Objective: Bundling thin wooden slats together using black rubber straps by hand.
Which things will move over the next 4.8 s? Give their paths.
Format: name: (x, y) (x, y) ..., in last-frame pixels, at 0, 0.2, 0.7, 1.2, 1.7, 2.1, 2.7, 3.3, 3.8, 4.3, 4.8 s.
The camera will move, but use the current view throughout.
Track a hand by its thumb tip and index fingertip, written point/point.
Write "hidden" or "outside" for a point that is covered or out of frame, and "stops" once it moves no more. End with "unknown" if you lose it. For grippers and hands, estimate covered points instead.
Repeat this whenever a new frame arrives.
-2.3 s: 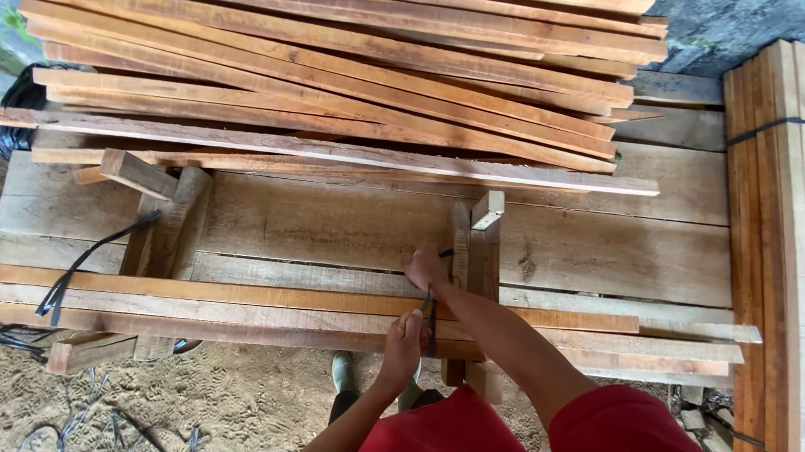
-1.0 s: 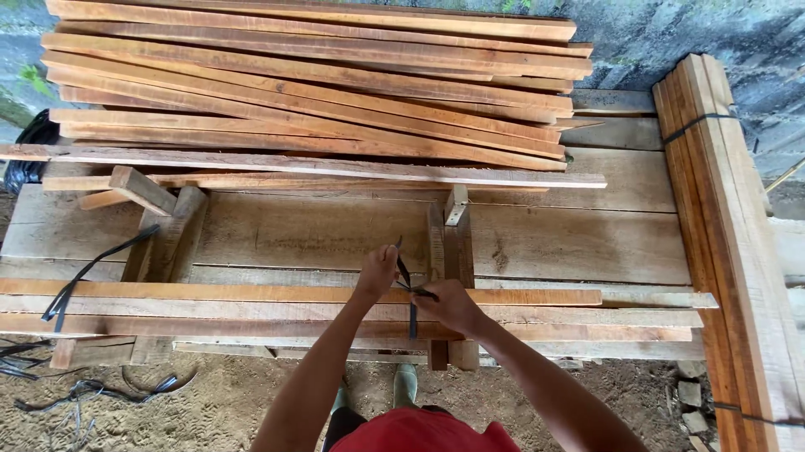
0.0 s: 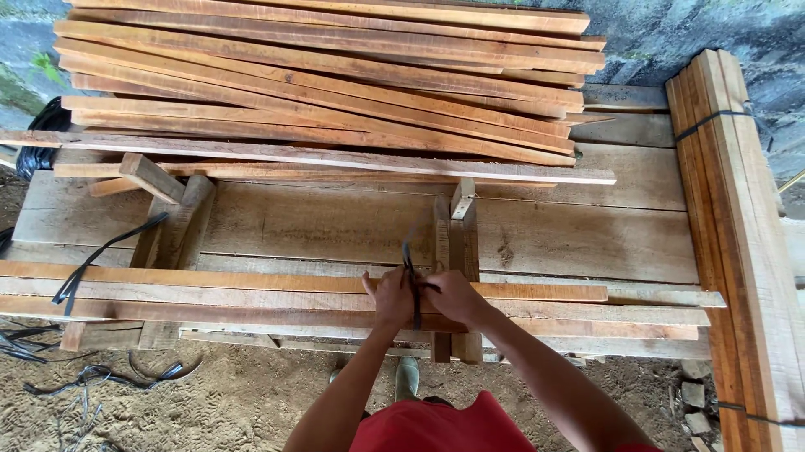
bundle of wooden slats: (352, 305) (352, 306) (354, 305) (349, 305) (354, 306) (353, 308) (350, 304) (355, 305) (364, 299) (350, 302) (278, 314)
black rubber strap: (414, 284) (414, 283) (426, 275) (418, 272) (426, 285) (426, 303) (410, 285) (424, 283) (423, 261) (408, 278) (276, 292)
left hand: (409, 271)/(415, 276) (407, 264)/(415, 279) (428, 285)/(416, 281) (422, 279)/(416, 277) (420, 283)/(416, 279) (415, 289)/(416, 284) (411, 286)/(411, 281) (415, 287)/(412, 288) (421, 301)/(415, 305) (412, 307)/(405, 308) (226, 312)/(220, 280)
right hand: (423, 290)/(415, 285) (436, 272)/(432, 284) (419, 253)/(411, 259) (434, 287)/(429, 268) (430, 286)/(423, 274) (427, 285)/(422, 282) (420, 277)/(423, 279) (426, 272)/(426, 276) (412, 243)/(425, 250) (420, 246)/(429, 246) (366, 293)/(375, 286)

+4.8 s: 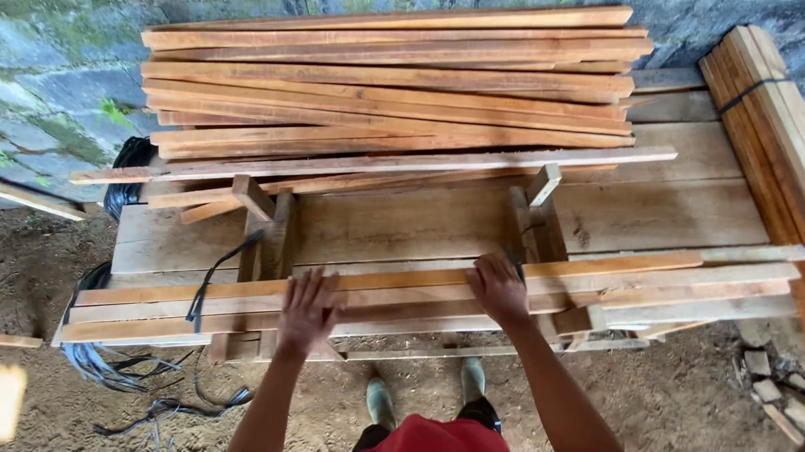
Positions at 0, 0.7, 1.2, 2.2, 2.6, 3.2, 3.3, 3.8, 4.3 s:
bundle of wooden slats: (402, 295) (405, 287) (405, 273) (405, 250) (404, 258) (405, 251) (405, 261) (401, 270) (399, 270)
left hand: (342, 303)/(336, 272) (328, 318)/(343, 276) (335, 307)/(346, 251) (379, 278)/(391, 224) (324, 280)/(330, 239) (323, 273)/(329, 239) (323, 282)/(328, 248) (320, 302)/(337, 240) (319, 296)/(329, 246)
right hand: (469, 271)/(474, 265) (455, 311)/(465, 259) (459, 294)/(462, 247) (415, 269)/(407, 222) (457, 271)/(451, 234) (456, 268)/(453, 235) (457, 274)/(453, 242) (456, 291)/(447, 243) (447, 286)/(440, 234)

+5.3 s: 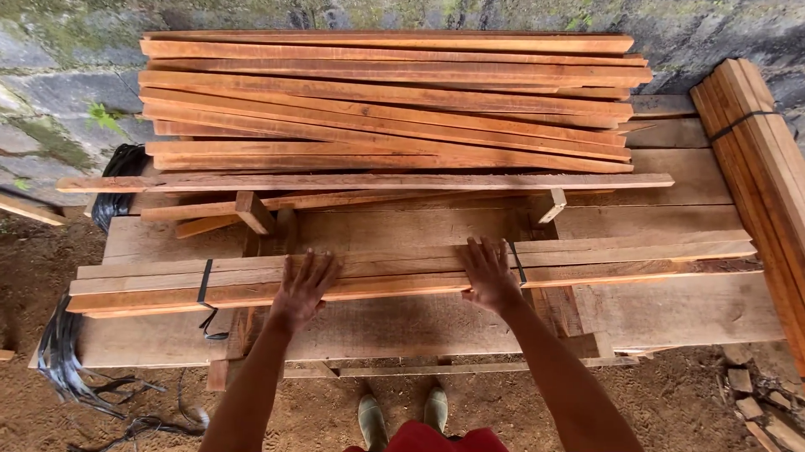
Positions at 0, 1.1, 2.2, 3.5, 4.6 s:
bundle of wooden slats: (409, 271) (412, 247) (413, 247) (414, 290) (416, 288)
left hand: (318, 301)/(338, 262) (340, 262)/(351, 239) (339, 254)/(351, 242) (340, 318)/(346, 263) (364, 296)/(350, 261)
right hand: (467, 294)/(457, 247) (466, 266)/(455, 234) (469, 269)/(458, 237) (477, 309)/(471, 262) (451, 297)/(470, 256)

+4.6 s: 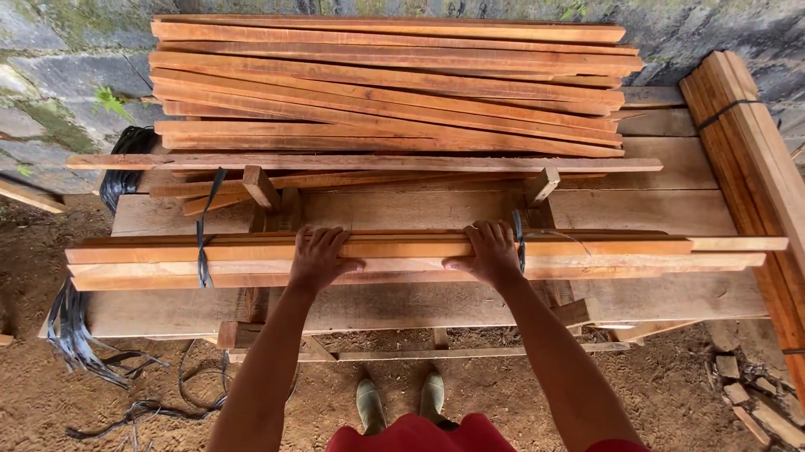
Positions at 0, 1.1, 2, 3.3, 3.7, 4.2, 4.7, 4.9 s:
bundle of wooden slats: (413, 257) (417, 239) (445, 219) (670, 225) (734, 218) (745, 220) (722, 216) (721, 215)
left hand: (363, 265)/(349, 231) (347, 248)/(350, 264) (366, 220)/(364, 223) (617, 196)/(574, 198) (689, 204)/(656, 217) (719, 219)/(672, 216) (708, 242)/(685, 223) (705, 244)/(686, 227)
right hand: (447, 266)/(465, 227) (439, 222)/(452, 207) (466, 210)/(496, 217) (768, 286)/(721, 300) (758, 243)/(716, 254) (761, 244)/(735, 275) (724, 240)/(704, 261) (724, 240)/(706, 264)

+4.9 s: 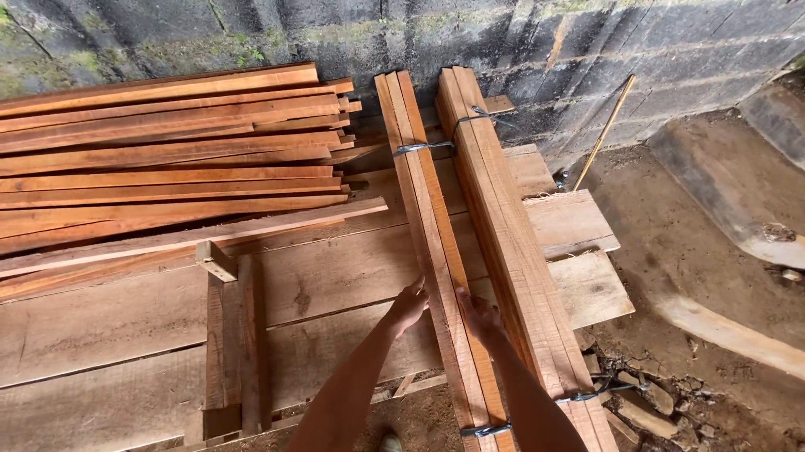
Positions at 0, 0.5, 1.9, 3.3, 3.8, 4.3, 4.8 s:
bundle of wooden slats: (443, 264) (449, 265) (451, 267) (487, 248) stops
left hand: (430, 299)/(426, 277) (435, 327)/(435, 296) (453, 345)/(436, 309) (149, 392)/(159, 366) outside outside outside
right hand: (456, 290)/(466, 309) (430, 312)/(457, 270) (430, 317)/(455, 264) (234, 368)/(239, 340) (90, 392)/(101, 341) (117, 308)/(124, 270) (185, 316)/(201, 268)

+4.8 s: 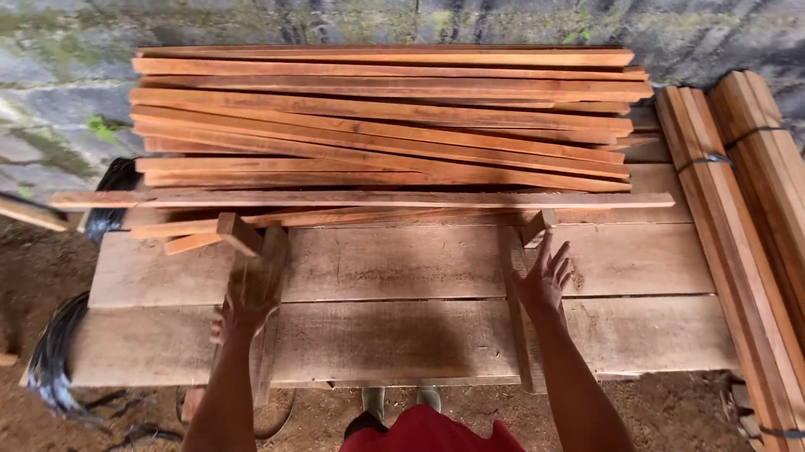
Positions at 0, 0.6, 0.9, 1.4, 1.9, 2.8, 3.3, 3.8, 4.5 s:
long pale wooden slat: (367, 198) (367, 198) (367, 198) (367, 198) (368, 200) (374, 204) (374, 177) (367, 257) (372, 273)
left hand: (281, 300)/(226, 280) (273, 299)/(242, 275) (273, 300)/(244, 273) (267, 288)/(256, 264) (303, 220)/(302, 197) (302, 201)/(296, 189) (273, 179)/(272, 158) (287, 263)/(288, 246) (314, 276)/(309, 264)
right hand: (512, 274)/(548, 232) (508, 280)/(526, 251) (504, 276)/(525, 245) (500, 266)/(516, 245) (460, 215)/(460, 188) (454, 203)/(458, 185) (464, 179)/(471, 153) (465, 263)/(466, 240) (464, 275)/(465, 256)

